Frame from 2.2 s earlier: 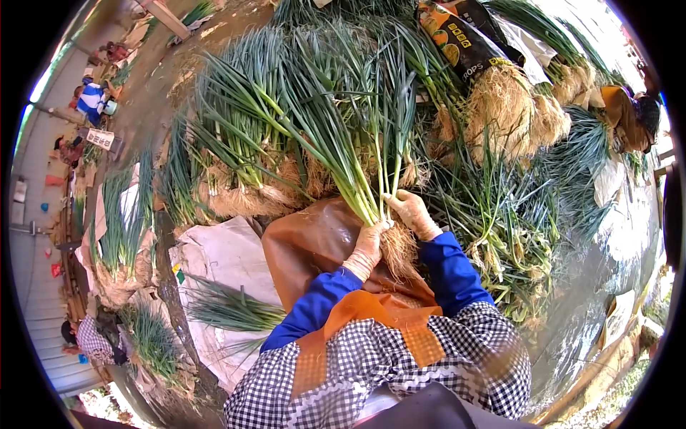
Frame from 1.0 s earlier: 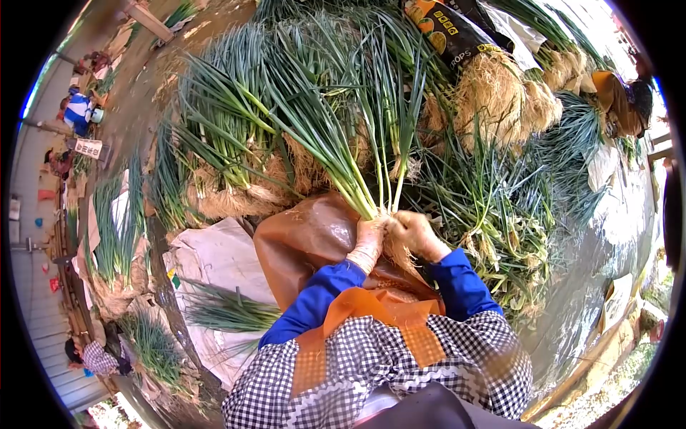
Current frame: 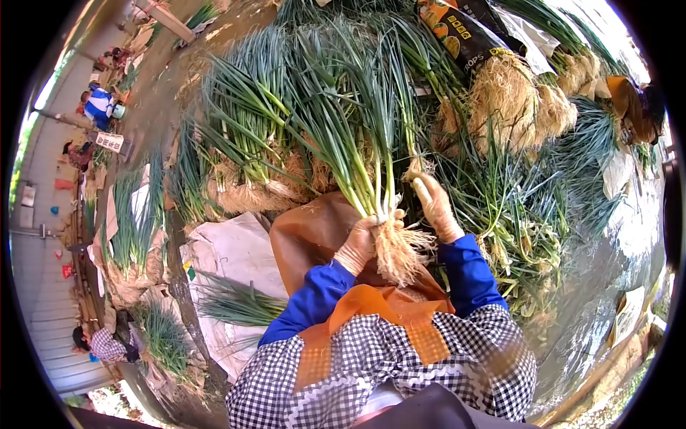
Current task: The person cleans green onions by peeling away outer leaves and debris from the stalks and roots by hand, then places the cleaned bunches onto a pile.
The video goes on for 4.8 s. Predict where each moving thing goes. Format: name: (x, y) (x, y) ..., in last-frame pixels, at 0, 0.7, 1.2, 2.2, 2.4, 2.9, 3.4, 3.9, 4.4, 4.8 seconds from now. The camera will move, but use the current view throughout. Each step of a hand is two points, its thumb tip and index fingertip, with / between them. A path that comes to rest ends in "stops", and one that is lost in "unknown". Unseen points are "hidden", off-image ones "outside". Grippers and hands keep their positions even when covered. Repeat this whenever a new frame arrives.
large bunch of green onions: (356, 166) (99, 178) (303, 166) (317, 168) stops
pair of green onions: (409, 123) (410, 113) (408, 130) (398, 145) (395, 141) (402, 149) (397, 142) (399, 144) (402, 149) (402, 139)
left hand: (379, 219)/(398, 204) (111, 261)/(109, 216) (370, 210)/(377, 198) (396, 218)/(395, 209) (394, 217)/(392, 208) (393, 214)/(392, 206) stops
right hand: (411, 185)/(411, 173) (422, 142)/(432, 143) (405, 194)/(409, 190) (400, 163)/(410, 166) (394, 159)/(401, 164) (476, 199)/(481, 202) (395, 156)/(392, 167) (454, 248)/(463, 250) (394, 232)/(401, 230) (389, 152)/(406, 156)

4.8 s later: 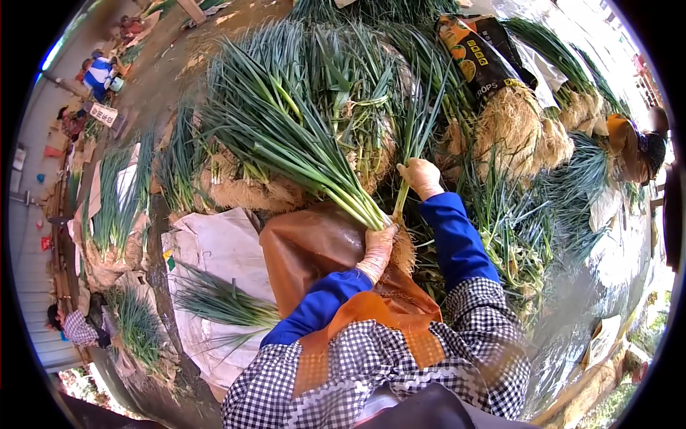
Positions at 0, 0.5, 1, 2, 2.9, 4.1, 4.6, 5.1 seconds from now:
large bunch of green onions: (322, 174) (321, 174) (320, 172) (326, 177) (331, 172) (294, 148) (310, 173) (325, 179)
pair of green onions: (412, 156) (407, 163) (411, 164) (451, 152) (393, 156) hidden hidden hidden
small clump of green onions: hidden hidden hidden (453, 93) (453, 93) (450, 90) (428, 122) (415, 145)
left hand: (395, 225)/(392, 221) (393, 222)/(390, 218) (390, 223)/(389, 218) (387, 229)/(389, 218) (367, 236)/(387, 210) (339, 205)/(346, 182) (365, 223)/(379, 208) (398, 222)/(400, 216)
right hand: (397, 166)/(411, 172) (453, 232)/(463, 233) (412, 264)/(424, 263) (438, 203)/(434, 200) (403, 246)/(405, 241) (467, 131)/(471, 131) (423, 182)/(420, 178) (398, 197)/(409, 202)

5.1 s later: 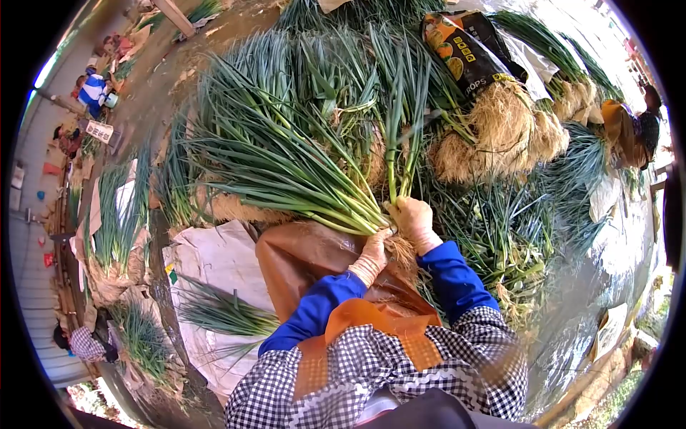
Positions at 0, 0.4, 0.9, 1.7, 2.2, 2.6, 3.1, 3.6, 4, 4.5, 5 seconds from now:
small clump of green onions: (401, 150) (396, 156) (383, 145) (380, 145) (384, 155) (380, 156) (382, 155) (383, 151) (384, 153) (395, 153) (393, 155)
left hand: (391, 227)/(394, 221) (378, 224)/(390, 216) (377, 227)/(382, 221) (371, 225)/(378, 219) (371, 224)/(378, 215) (370, 226)/(374, 220) (360, 226)/(372, 220) (360, 224)/(369, 216) (361, 226)/(373, 216) stops
right hand: (389, 202)/(401, 207) (413, 233)/(424, 236) (386, 164)/(383, 173) (378, 199)/(386, 180) (431, 233)/(433, 230) (372, 209)/(376, 208) (389, 214)/(386, 224) (377, 208)/(385, 212) (418, 209)/(422, 204) (484, 126)/(473, 125) (460, 222)/(458, 226)

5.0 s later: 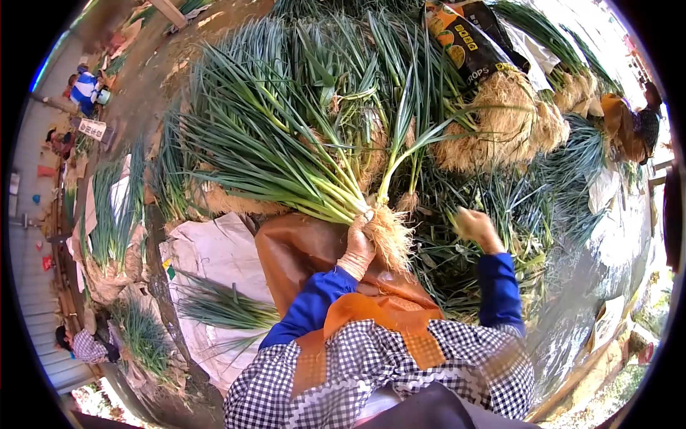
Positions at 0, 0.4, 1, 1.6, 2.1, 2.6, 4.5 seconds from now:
large bunch of green onions: (309, 174) (312, 178) (312, 176) (308, 179) (308, 178) (317, 171) (323, 171)
small clump of green onions: (399, 145) (379, 140) (376, 146) (384, 137) stops
single green onion: (420, 145) (420, 145) (420, 145) (420, 145) (420, 145) (430, 133) (424, 140)
left hand: (368, 214)/(376, 205) (378, 225)/(387, 219) (371, 220)/(378, 211) (377, 217)/(375, 200) (373, 217)/(374, 207) (374, 226)/(385, 209) (365, 224)/(375, 207)
right hand: (463, 212)/(461, 216) (375, 188)/(380, 191) (381, 204)/(381, 198) (379, 203)/(377, 191) (449, 252)/(456, 249) (405, 176)/(409, 178) (418, 239)/(420, 236)

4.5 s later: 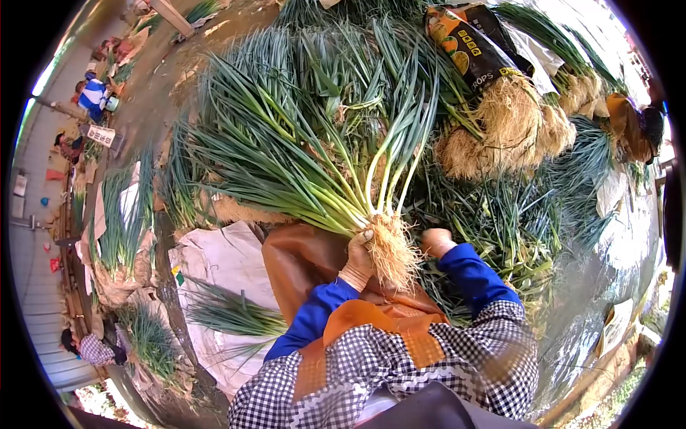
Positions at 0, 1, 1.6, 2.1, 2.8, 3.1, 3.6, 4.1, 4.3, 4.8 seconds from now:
large bunch of green onions: (327, 182) (327, 182) (324, 183) (327, 184) (329, 189) (326, 187) (327, 187) (328, 184) (317, 189) (310, 194)
single green onion: (416, 156) (410, 152) (406, 158) (443, 177) (412, 177) (403, 169) (412, 176) (412, 176) hidden hidden
left hand: (369, 235)/(379, 217) (379, 227)/(382, 217) (376, 223)/(380, 214) (382, 226)/(384, 216) (391, 236)/(395, 220) (373, 232)/(374, 224) (374, 230)/(379, 218) (368, 233)/(374, 217) (366, 251)/(373, 239) (356, 259)/(367, 241)
right hand: (423, 248)/(426, 245) (401, 169)/(400, 178) (394, 185)/(393, 199) (439, 193)/(429, 187) (428, 217)/(429, 226) (476, 232)/(482, 234) (404, 221)/(404, 227) (416, 211)/(402, 210) (372, 214)/(372, 206) (373, 220)/(367, 220)

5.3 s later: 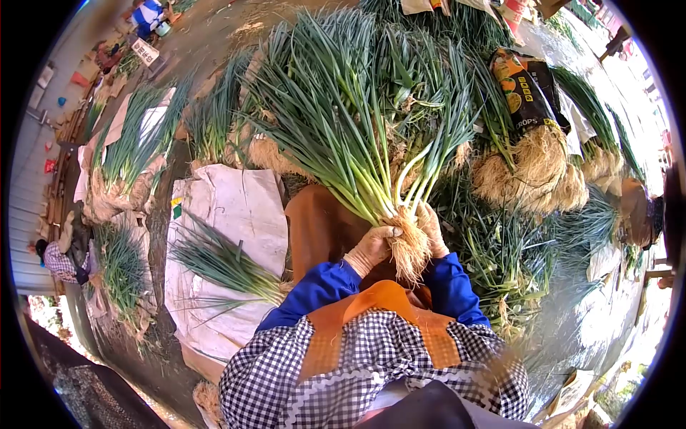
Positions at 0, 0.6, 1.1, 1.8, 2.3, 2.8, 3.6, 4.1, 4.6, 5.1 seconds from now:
large bunch of green onions: (364, 161) (350, 166) (363, 167) (162, 174) (126, 259) (219, 267) (228, 257) stops
small bunch of green onions: hidden hidden hidden hidden hidden hidden (292, 117) (337, 145) (346, 155) (377, 133)
left hand: (395, 230)/(406, 218) (390, 246)/(402, 234) (353, 219)/(369, 203) (173, 246)/(179, 220) (139, 279)/(142, 260) (268, 277)/(273, 275) (272, 287)/(275, 281) (374, 193)/(379, 187) (385, 199)/(390, 199) (403, 203)/(403, 196)
right hand: (418, 200)/(408, 201) (392, 202)/(394, 184) (397, 168)/(378, 155) (439, 208)/(435, 221) (421, 191)/(417, 201) (413, 212)/(410, 221) (319, 145)/(337, 141) (376, 189)/(366, 178) (397, 202)/(413, 209) (394, 162)/(401, 171)

